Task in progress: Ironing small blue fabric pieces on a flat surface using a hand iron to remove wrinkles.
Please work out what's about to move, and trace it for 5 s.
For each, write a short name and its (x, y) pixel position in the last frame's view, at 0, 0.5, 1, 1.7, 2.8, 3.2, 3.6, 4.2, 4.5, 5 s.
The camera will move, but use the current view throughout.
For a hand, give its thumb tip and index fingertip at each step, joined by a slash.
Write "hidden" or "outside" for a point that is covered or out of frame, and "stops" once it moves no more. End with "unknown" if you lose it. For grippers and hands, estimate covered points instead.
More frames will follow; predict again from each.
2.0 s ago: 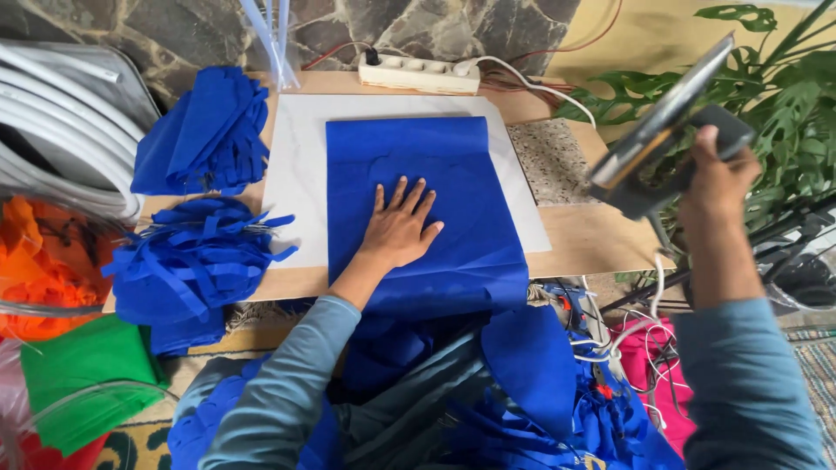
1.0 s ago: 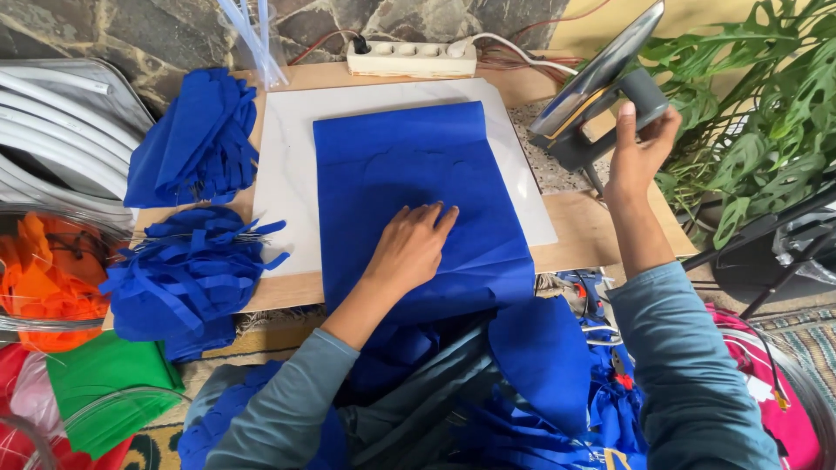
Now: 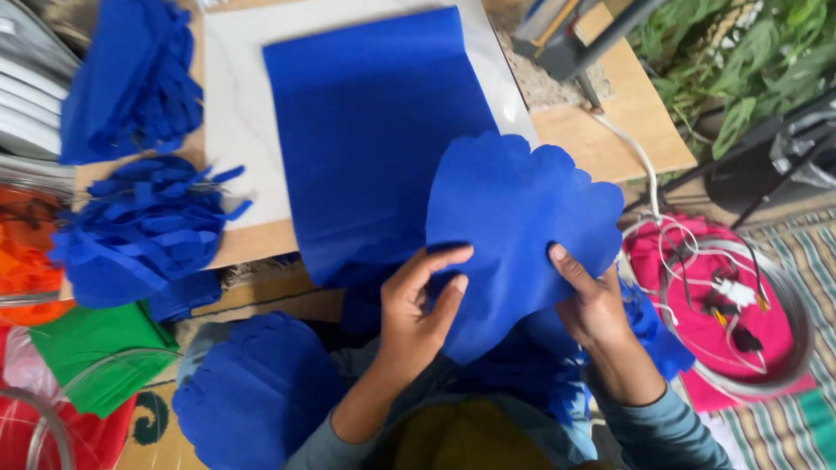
scalloped blue fabric piece: (516, 235) (662, 253) (567, 301) (541, 289) (526, 301) stops
scalloped blue fabric piece: (259, 392) (259, 392) (259, 392) (259, 392) (251, 416) outside outside outside outside outside
scalloped blue fabric piece: hidden hidden hidden hidden hidden (304, 459) (311, 375) (271, 430) (280, 426) outside
left hand: (467, 283)/(470, 250) (594, 311)/(608, 252) (544, 340)/(550, 314) (501, 347)/(496, 307) (201, 421)/(195, 417) outside outside outside outside unknown
right hand: (558, 256)/(567, 221) (707, 262)/(720, 247) (593, 289)/(605, 275) (581, 279)/(605, 248) (605, 284)/(620, 267) (574, 308)/(596, 273) (580, 312)/(602, 275) (322, 428)/(308, 355) (299, 400)/(296, 379) outside

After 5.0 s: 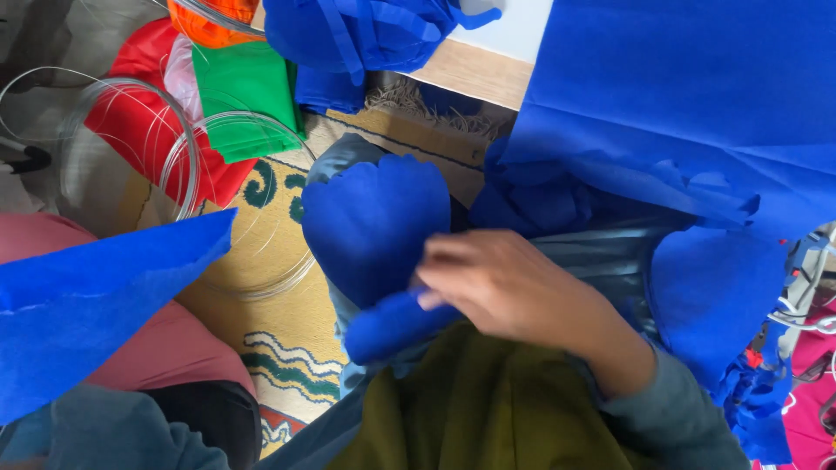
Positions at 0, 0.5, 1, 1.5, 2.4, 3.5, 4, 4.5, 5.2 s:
scalloped blue fabric piece: (216, 299) (138, 274) outside outside outside outside stops
scalloped blue fabric piece: (398, 321) (375, 252) (422, 249) stops
right hand: (422, 301)/(441, 296) (348, 197)/(333, 170) (616, 412)/(606, 336) outside outside outside outside outside outside

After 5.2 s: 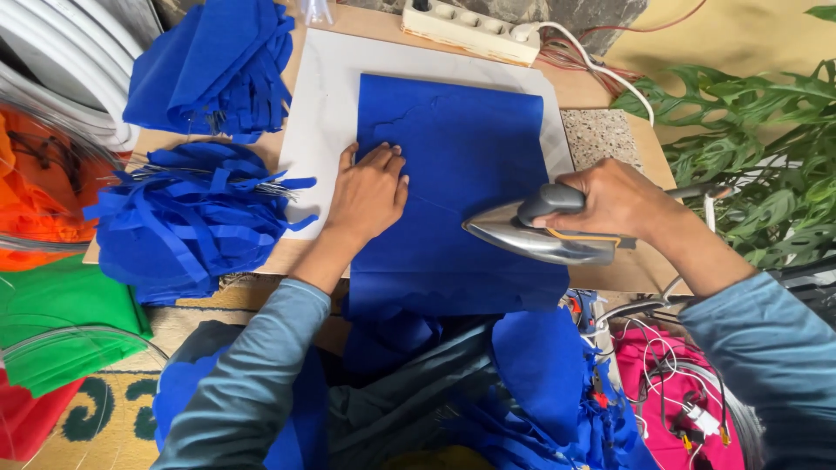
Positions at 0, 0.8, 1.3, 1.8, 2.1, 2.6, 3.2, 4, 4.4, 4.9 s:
grey hand iron: (546, 225) (541, 195) (508, 166) (483, 159) (476, 137) (540, 174) (459, 174) (456, 193) (463, 209) (490, 192)
left hand: (403, 176)/(401, 162) (401, 179)/(393, 166) (399, 180)/(394, 169) (405, 180)/(401, 163) (401, 179)/(401, 162) (403, 178)/(403, 162) (377, 187)/(376, 188) (367, 201)/(368, 188) (356, 199)/(361, 166) (395, 209)/(401, 196)
right hand: (545, 221)/(568, 216) (524, 168)/(558, 163) (489, 129)/(534, 128) (463, 123)/(500, 121) (457, 100)/(494, 96) (514, 141)/(556, 132) (439, 147)/(471, 134) (439, 173)/(467, 159) (442, 196)/(469, 184) (467, 170)/(501, 161)

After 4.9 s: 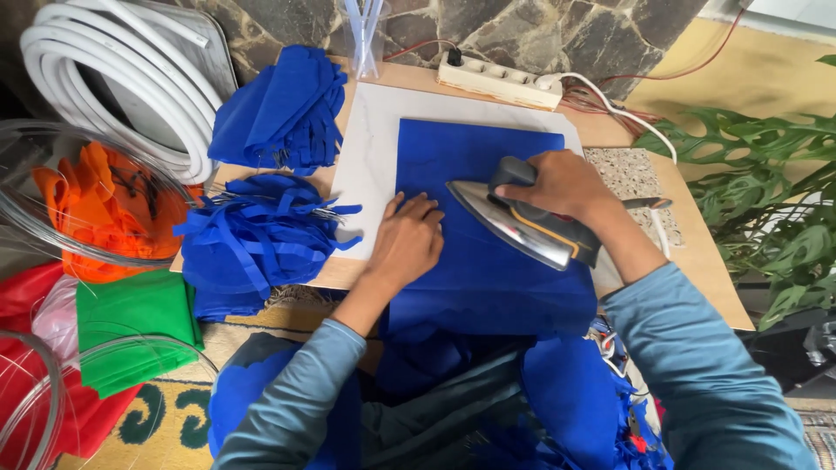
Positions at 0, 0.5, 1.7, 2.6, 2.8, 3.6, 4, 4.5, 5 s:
grey hand iron: (522, 215) (500, 184) (528, 186) (527, 205) (527, 208) (566, 243) (523, 234) (535, 260) (567, 249)
left hand: (435, 227)/(441, 216) (445, 218)/(442, 207) (457, 202)/(440, 177) (449, 204)/(439, 171) (450, 202)/(435, 174) (449, 199)/(433, 172) (444, 186)/(429, 159) (443, 188)/(427, 162) (445, 197)/(435, 164)
right hand: (502, 195)/(533, 188) (487, 153)/(518, 150) (516, 155)/(558, 154) (512, 176)/(548, 175) (511, 177)/(546, 173) (550, 216)/(585, 209) (504, 209)/(537, 199) (514, 246)/(549, 241) (551, 224)/(585, 223)

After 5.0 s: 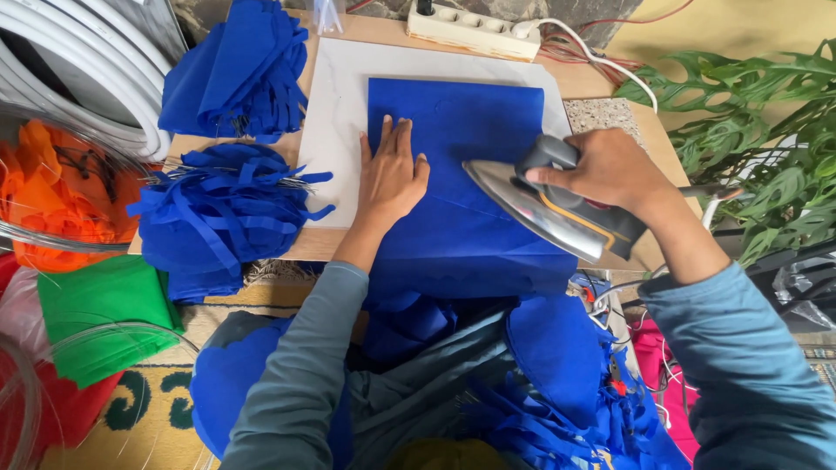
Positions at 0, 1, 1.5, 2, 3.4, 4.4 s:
grey hand iron: (549, 204) (505, 156) (536, 177) (648, 186) (649, 174) (469, 173)
scalloped blue fabric piece: (449, 167) (449, 167) (449, 167) (475, 151) (536, 207) (436, 206)
left hand: (419, 158)/(407, 124) (440, 168)/(408, 134) (442, 165)/(410, 130) (431, 125)/(415, 107) (418, 209)/(455, 193) (393, 216)/(404, 197)
right hand: (531, 178)/(567, 175) (486, 121)/(529, 120) (517, 141)/(561, 142) (646, 155)/(688, 159) (645, 139)/(687, 133) (450, 148)/(479, 134)

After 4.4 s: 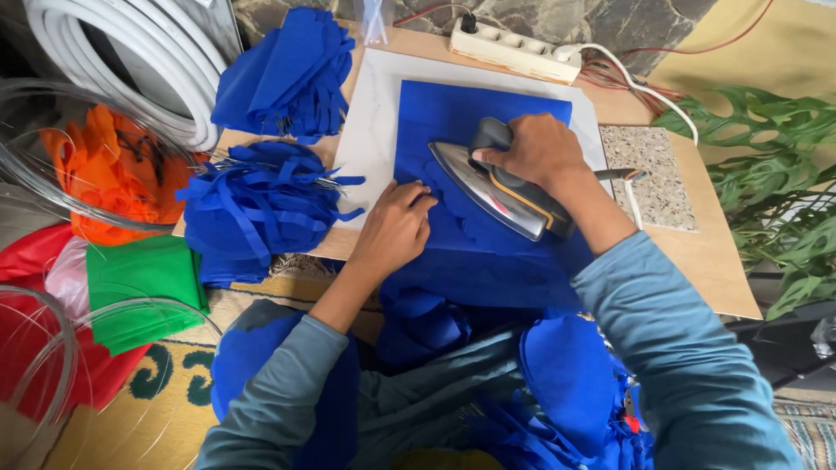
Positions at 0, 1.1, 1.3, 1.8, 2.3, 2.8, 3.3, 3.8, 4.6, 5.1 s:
grey hand iron: (499, 184) (541, 237) (540, 239) (523, 207) (484, 188) (523, 222) (521, 198) (547, 200) (575, 191) (602, 184)
left hand: (421, 217)/(434, 201) (425, 214)/(429, 184) (426, 214)/(428, 183) (413, 212)/(417, 195) (411, 210)/(416, 195) (411, 209)/(420, 197) (474, 217)/(456, 182) (475, 216)/(460, 184) (476, 217)/(460, 183) (469, 202)/(455, 165)
right hand: (483, 158)/(513, 148) (542, 236)/(544, 217) (542, 237)/(542, 218) (512, 188)/(545, 174) (468, 165)/(497, 154) (507, 200)/(537, 192) (507, 169)/(546, 162) (538, 167)/(576, 166) (562, 156)/(603, 162) (593, 157)/(632, 161)

